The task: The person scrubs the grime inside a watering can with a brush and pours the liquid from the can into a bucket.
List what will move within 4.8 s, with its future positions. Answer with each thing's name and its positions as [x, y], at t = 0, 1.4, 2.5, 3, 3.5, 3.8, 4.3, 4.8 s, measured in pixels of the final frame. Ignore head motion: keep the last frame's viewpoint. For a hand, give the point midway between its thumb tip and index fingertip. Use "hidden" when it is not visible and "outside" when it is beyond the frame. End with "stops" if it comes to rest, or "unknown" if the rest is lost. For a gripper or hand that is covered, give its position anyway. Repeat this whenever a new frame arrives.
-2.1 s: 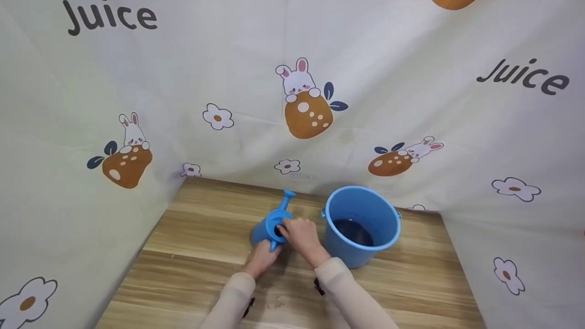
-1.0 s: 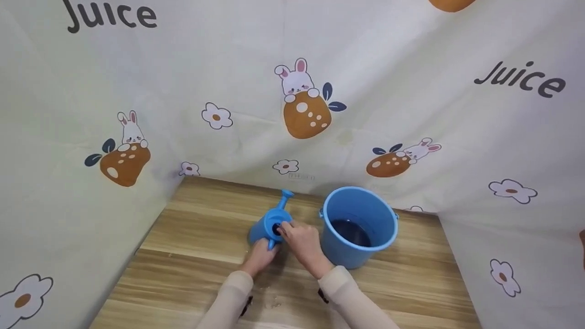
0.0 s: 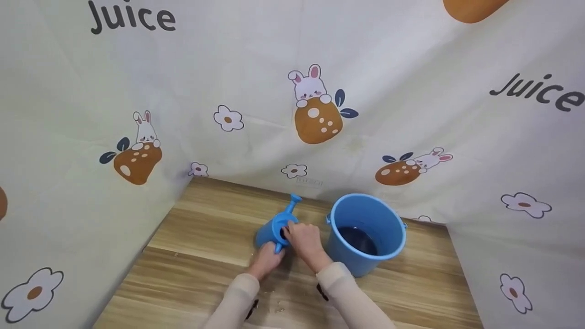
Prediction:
right hand: [284, 232] [288, 234] [291, 237] [292, 227] [289, 229] [288, 232] [291, 231] [295, 237]

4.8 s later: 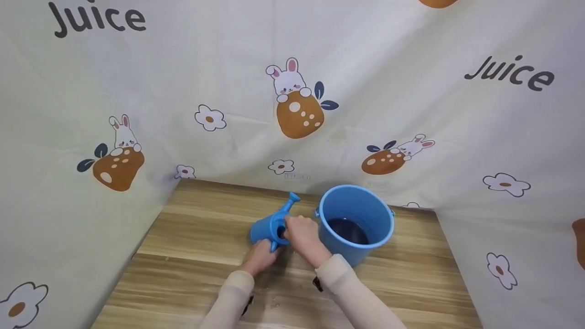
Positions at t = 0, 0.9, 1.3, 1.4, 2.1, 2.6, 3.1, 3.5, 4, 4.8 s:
right hand: [285, 232] [278, 236] [279, 233] [280, 232] [281, 231] [275, 234] [274, 235] [278, 232] [272, 235] [281, 225]

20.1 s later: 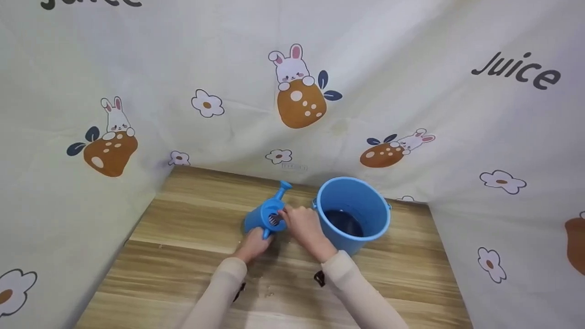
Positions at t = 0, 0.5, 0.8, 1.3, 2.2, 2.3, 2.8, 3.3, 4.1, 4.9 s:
brown scrub brush: [277, 218] [280, 217] [282, 217] [282, 215] [308, 232] [306, 235] [297, 235] [292, 237] stops
right hand: [280, 215] [284, 212] [287, 213] [289, 208] [313, 235] [309, 238] [293, 254] [285, 261] [306, 239] [365, 214]

